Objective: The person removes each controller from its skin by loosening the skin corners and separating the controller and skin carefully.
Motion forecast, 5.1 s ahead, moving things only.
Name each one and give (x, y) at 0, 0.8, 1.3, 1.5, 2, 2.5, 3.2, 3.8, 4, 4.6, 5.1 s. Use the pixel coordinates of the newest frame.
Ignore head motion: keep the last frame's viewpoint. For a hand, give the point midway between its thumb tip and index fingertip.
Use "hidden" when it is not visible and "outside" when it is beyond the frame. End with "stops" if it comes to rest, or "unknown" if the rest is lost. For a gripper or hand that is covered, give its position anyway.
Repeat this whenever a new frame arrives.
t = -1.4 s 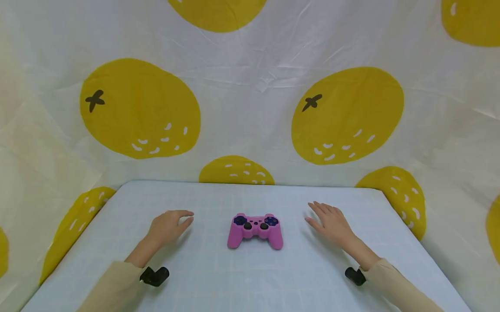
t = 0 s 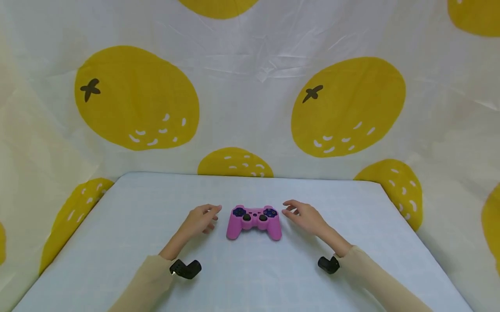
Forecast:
left hand: (217, 212) (227, 209) (231, 211) (231, 211) (233, 215) (233, 215) (233, 213) stops
right hand: (283, 210) (275, 209) (273, 211) stops

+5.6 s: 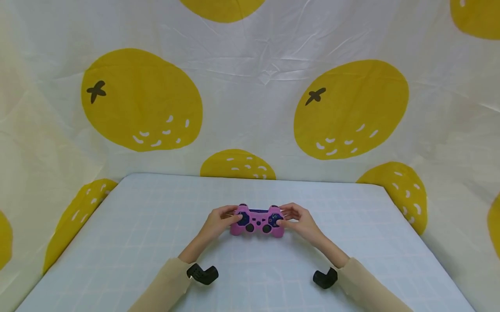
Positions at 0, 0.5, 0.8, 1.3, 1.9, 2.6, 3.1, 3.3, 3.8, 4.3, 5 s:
left hand: (239, 213) (240, 214) (240, 215) (241, 216) (243, 214) (243, 214) (245, 218) stops
right hand: (278, 217) (279, 217) (279, 215) (272, 215) (266, 219) (267, 220) (267, 222) (266, 221) (267, 221) (268, 222) (272, 221)

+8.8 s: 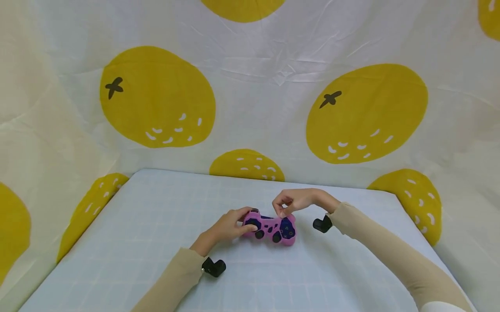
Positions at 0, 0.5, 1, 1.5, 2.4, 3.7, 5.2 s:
right hand: (281, 219) (282, 218) (284, 220) (286, 224) (288, 221) (293, 233) (296, 239)

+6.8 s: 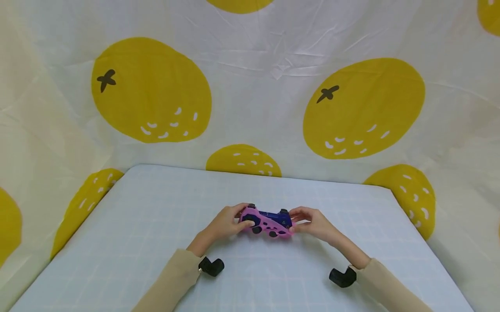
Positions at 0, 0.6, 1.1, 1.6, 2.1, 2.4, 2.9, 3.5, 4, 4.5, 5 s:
left hand: (252, 216) (248, 210) (258, 210) (262, 217) (258, 222) (258, 222) (260, 224) (260, 223) (261, 220) (261, 227) (261, 227)

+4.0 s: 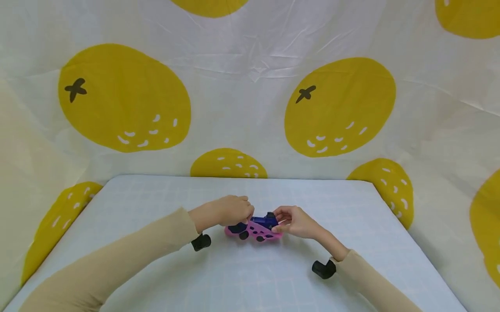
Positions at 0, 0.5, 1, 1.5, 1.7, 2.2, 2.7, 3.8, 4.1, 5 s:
pink silicone controller skin: (253, 231) (252, 233) (253, 234) (252, 236) (252, 236) (251, 240) (252, 242) (252, 238) stops
left hand: (246, 224) (245, 231) (245, 230) (246, 232) (245, 233) (247, 239) (247, 239) (245, 233) (243, 231) (237, 220)
right hand: (272, 226) (267, 226) (265, 225) (262, 227) (260, 228) stops

